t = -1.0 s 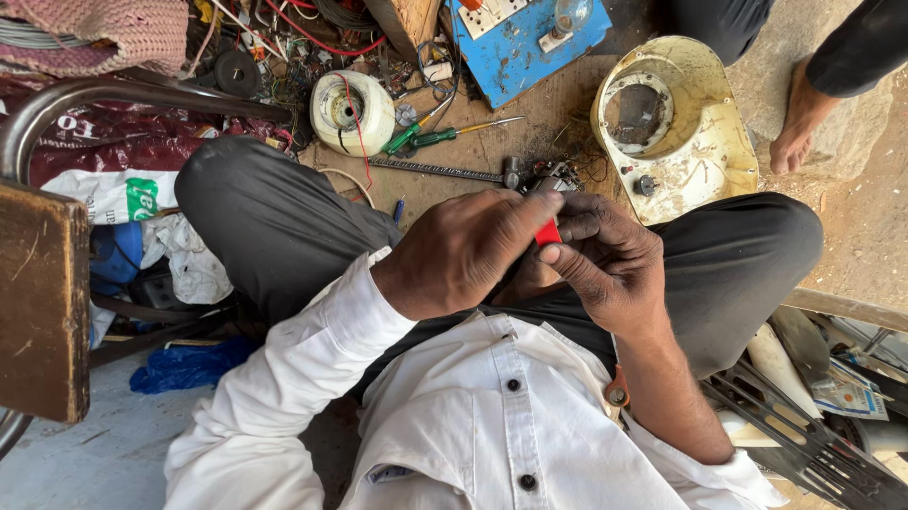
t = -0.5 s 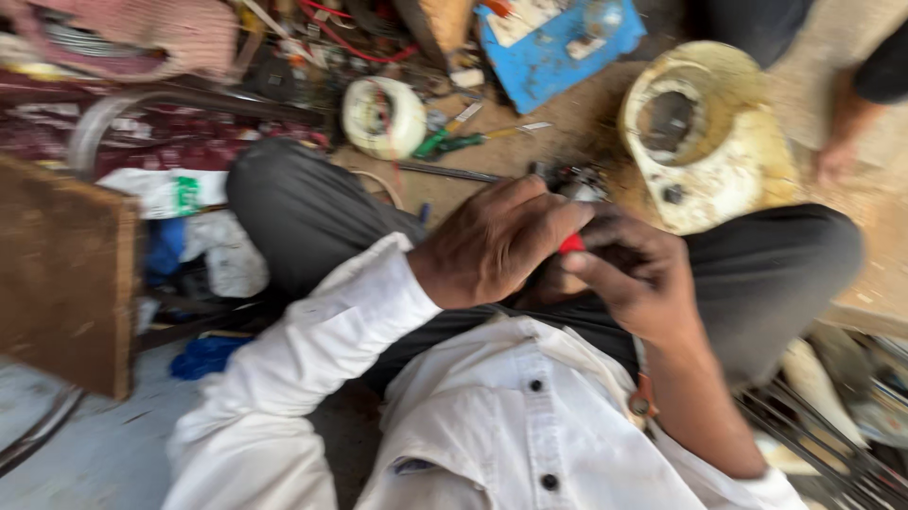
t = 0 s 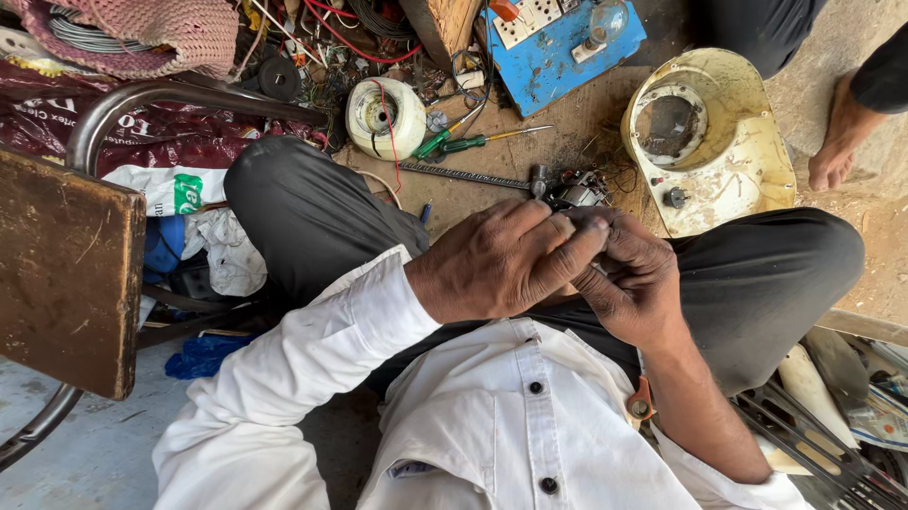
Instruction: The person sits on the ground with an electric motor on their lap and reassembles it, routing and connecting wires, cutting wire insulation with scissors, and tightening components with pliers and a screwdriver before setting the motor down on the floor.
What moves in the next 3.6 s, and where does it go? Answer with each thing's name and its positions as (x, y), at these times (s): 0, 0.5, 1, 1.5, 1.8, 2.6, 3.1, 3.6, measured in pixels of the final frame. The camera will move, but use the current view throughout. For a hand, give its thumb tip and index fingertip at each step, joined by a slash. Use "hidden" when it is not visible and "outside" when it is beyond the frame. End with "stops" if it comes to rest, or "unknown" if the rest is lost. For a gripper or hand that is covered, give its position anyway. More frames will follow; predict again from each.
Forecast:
red electrical tape roll: (566, 255) (560, 263) (554, 270) (551, 249) (542, 249) (538, 184) (524, 163) (436, 37)
left hand: (574, 284)/(602, 228) (554, 272)/(588, 223) (543, 251)/(550, 217) (540, 231)/(534, 224) (500, 166)/(503, 170) (525, 190)/(547, 194) (525, 151)/(516, 151) (447, 33)/outside
right hand: (570, 266)/(570, 241) (554, 276)/(554, 265) (561, 288)/(555, 276) (553, 261)/(549, 252) (551, 273)/(552, 265) (547, 193)/(552, 197) (521, 167)/(523, 179) (451, 171)/(464, 170)

